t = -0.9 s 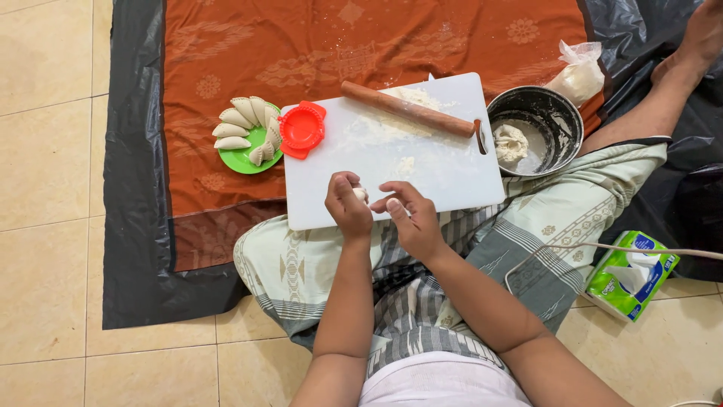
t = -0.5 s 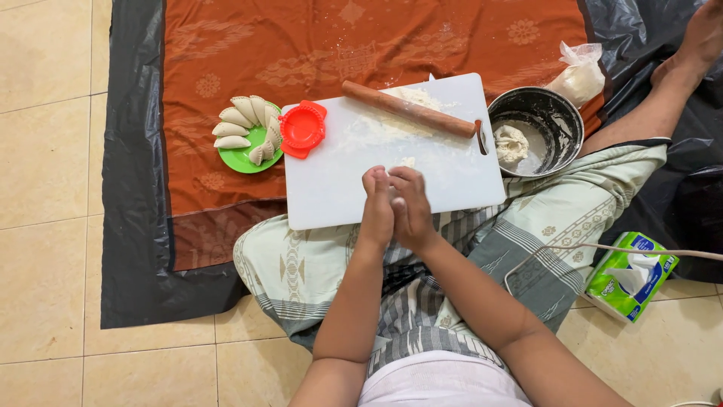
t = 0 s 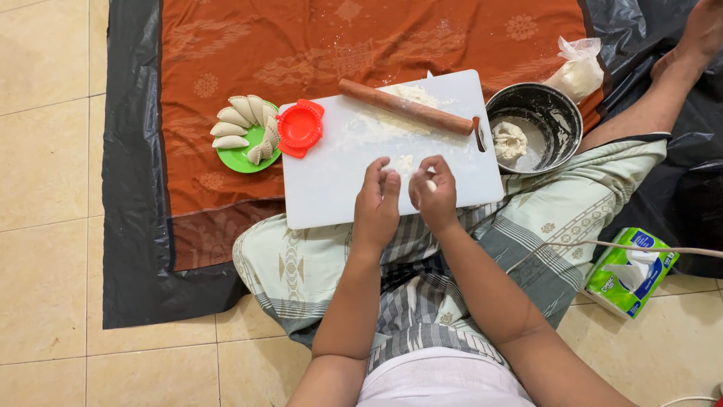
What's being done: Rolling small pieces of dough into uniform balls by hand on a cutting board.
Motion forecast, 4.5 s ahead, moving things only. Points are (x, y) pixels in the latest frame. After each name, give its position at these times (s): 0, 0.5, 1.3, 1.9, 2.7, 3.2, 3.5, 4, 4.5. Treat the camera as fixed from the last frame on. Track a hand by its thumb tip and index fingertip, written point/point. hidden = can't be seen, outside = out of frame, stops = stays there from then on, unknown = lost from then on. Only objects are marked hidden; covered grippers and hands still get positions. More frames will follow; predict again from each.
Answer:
small white dough ball: (430, 185) (365, 194) (431, 186) (367, 195) (429, 186) (373, 190) (394, 189) (430, 185) (403, 192)
left hand: (396, 174)/(390, 159) (342, 176)/(367, 180) (387, 170)/(395, 164) (357, 172)/(371, 189) (398, 173)/(402, 164) (363, 170)/(375, 185) (378, 168)/(389, 170) (412, 182)/(409, 166) (392, 174)/(392, 156)
right hand: (420, 170)/(420, 173) (413, 194)/(387, 178) (409, 172)/(424, 178) (396, 191)/(385, 179) (444, 162)/(425, 173) (408, 183)/(396, 185) (398, 198)/(388, 178) (411, 172)/(423, 167) (427, 176)/(411, 162)

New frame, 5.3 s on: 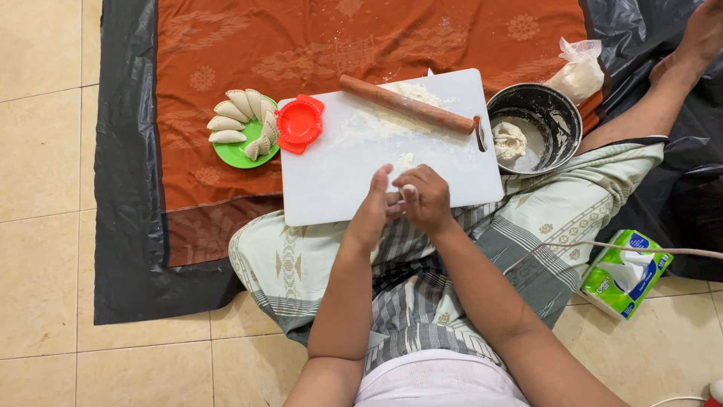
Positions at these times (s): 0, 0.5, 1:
small white dough ball: (406, 193) (402, 175) (383, 193)
left hand: (377, 169)/(390, 166) (400, 174)/(398, 157) (361, 171)/(383, 173)
right hand: (409, 190)/(392, 188) (426, 180)/(408, 158) (398, 204)/(384, 173)

